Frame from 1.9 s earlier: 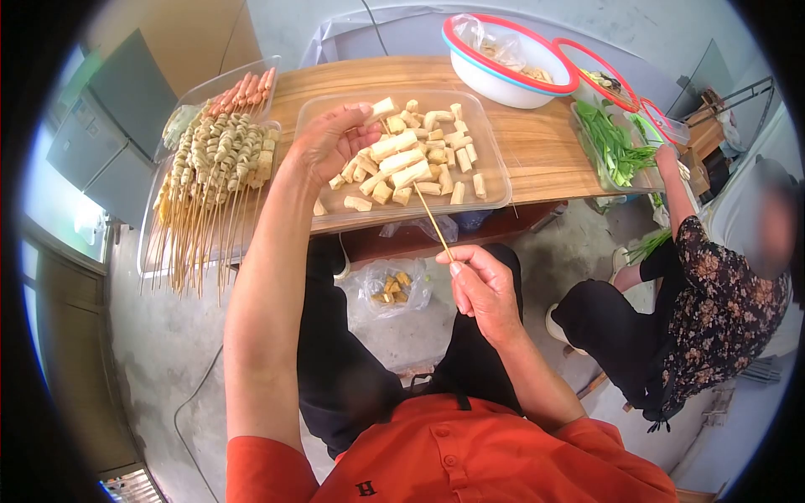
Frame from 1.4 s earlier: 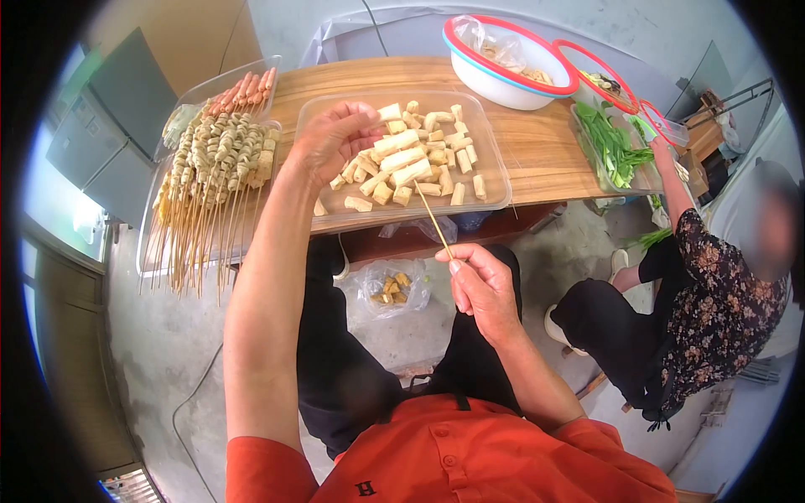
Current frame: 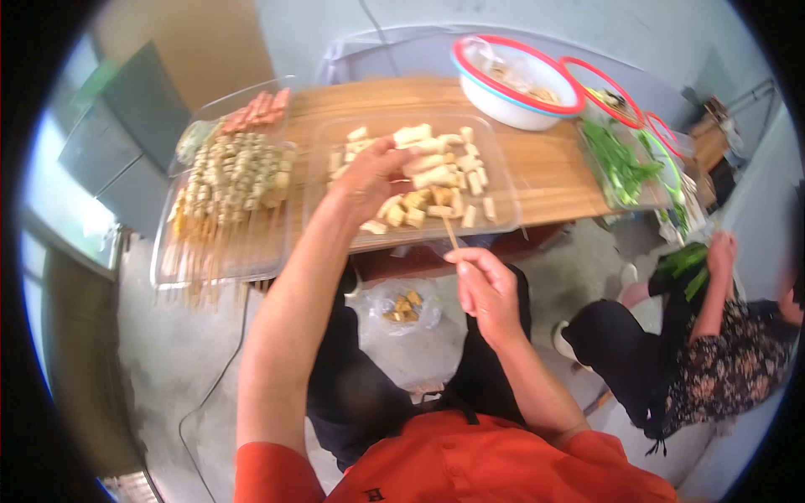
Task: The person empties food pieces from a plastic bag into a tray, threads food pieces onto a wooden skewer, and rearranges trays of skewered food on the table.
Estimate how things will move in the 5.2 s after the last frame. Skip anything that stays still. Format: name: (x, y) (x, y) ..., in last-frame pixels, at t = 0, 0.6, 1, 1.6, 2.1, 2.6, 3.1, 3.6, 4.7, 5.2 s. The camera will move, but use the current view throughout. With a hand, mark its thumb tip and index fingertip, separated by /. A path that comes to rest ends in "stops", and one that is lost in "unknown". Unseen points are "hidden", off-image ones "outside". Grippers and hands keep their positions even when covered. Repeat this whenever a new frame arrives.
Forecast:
wooden skewer with tofu rolls: (438, 195) (422, 183) (449, 160) (447, 165) (432, 147) (441, 144) (416, 144) (407, 141) (397, 114) (315, 58)
pale tofu roll piece: (411, 135) (400, 115) (432, 95) (436, 99) (419, 93) (427, 84) (398, 95) (399, 108) (401, 71) (333, 27)
left hand: (416, 149)/(419, 141) (397, 125)/(397, 119) (424, 139)/(426, 145) (458, 176)/(458, 178) (450, 176)/(451, 174) (454, 195)/(456, 190) (434, 177)/(437, 174) (419, 171)/(426, 170) (396, 169)/(403, 165) (299, 96)/(301, 96)
right hand: (463, 264)/(450, 260) (449, 258)/(436, 252) (467, 236)/(455, 229) (463, 238)/(452, 229) (457, 241)/(448, 235) (458, 231)/(446, 228) (459, 236)/(439, 243) (463, 261)/(449, 266) (441, 289)/(430, 295) (447, 292)/(436, 298)

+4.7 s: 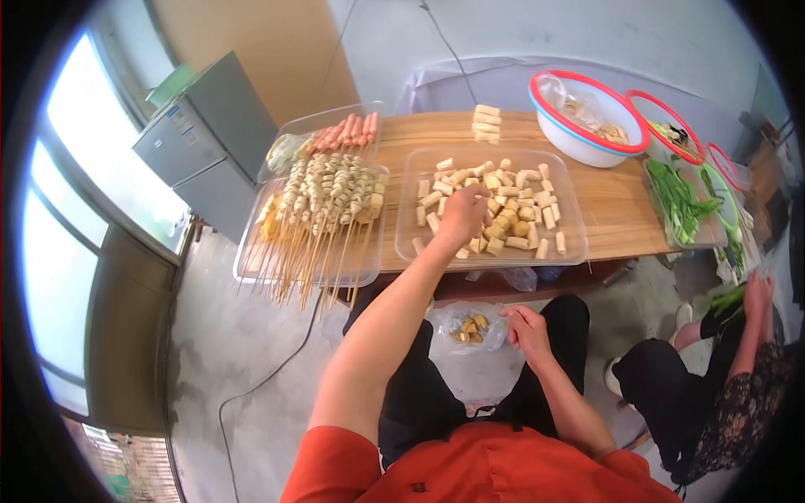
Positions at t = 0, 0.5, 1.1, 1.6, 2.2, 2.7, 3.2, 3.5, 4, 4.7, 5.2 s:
wooden skewer with tofu rolls: (484, 151) (410, 93) (352, 119) (356, 128) stops
pale tofu roll piece: (487, 111) (424, 64) (361, 109) stops
clear tray of tofu-knot skewers: (316, 221) (316, 221) (316, 221) (316, 221) (316, 221) (319, 220) (307, 239) (296, 251) (294, 258) (288, 252) (424, 103)
left hand: (482, 202)/(487, 198) (396, 127)/(396, 126) (340, 140)/(337, 140) (324, 126)/(322, 122) (227, 240)/(225, 239) (246, 259)/(246, 261) (234, 288)/(236, 290) (227, 306)/(230, 305) (229, 319)/(230, 301) (193, 325)/(197, 302) (331, 127)/(332, 110)
right hand: (511, 312)/(501, 316) (515, 315)/(505, 321) (518, 319)/(509, 323) (524, 322)/(514, 326) (510, 317)/(499, 320) (388, 256)/(386, 238) (376, 251)/(381, 242) (360, 273)/(365, 271) (359, 271)/(362, 278) (377, 248)/(381, 259) (507, 107)/(504, 115)

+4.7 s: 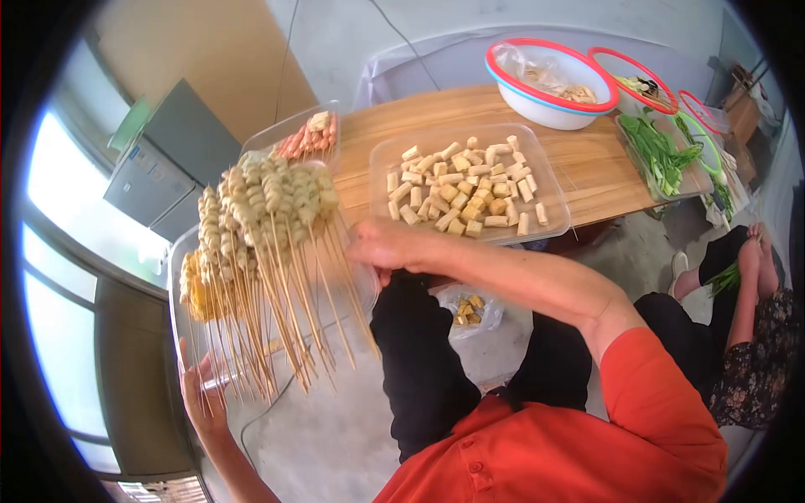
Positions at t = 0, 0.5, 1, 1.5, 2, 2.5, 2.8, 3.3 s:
clear tray of tofu-knot skewers: (264, 277) (376, 96) (425, 97) (430, 106) (427, 107) (414, 101) stops
left hand: (191, 367)/(191, 342) (286, 140)/(284, 121) (344, 113)/(339, 105) (359, 118)/(358, 117) (359, 128)/(362, 131) (266, 196)/(263, 183) (266, 200)/(268, 185) (274, 193)/(272, 185)
right hand: (351, 256)/(357, 266) (463, 85)/(461, 93) (488, 92)/(488, 99) (488, 99)/(489, 104) (495, 100)/(495, 111) (525, 121)/(523, 114) (546, 152)/(538, 142) (554, 196)/(545, 188)

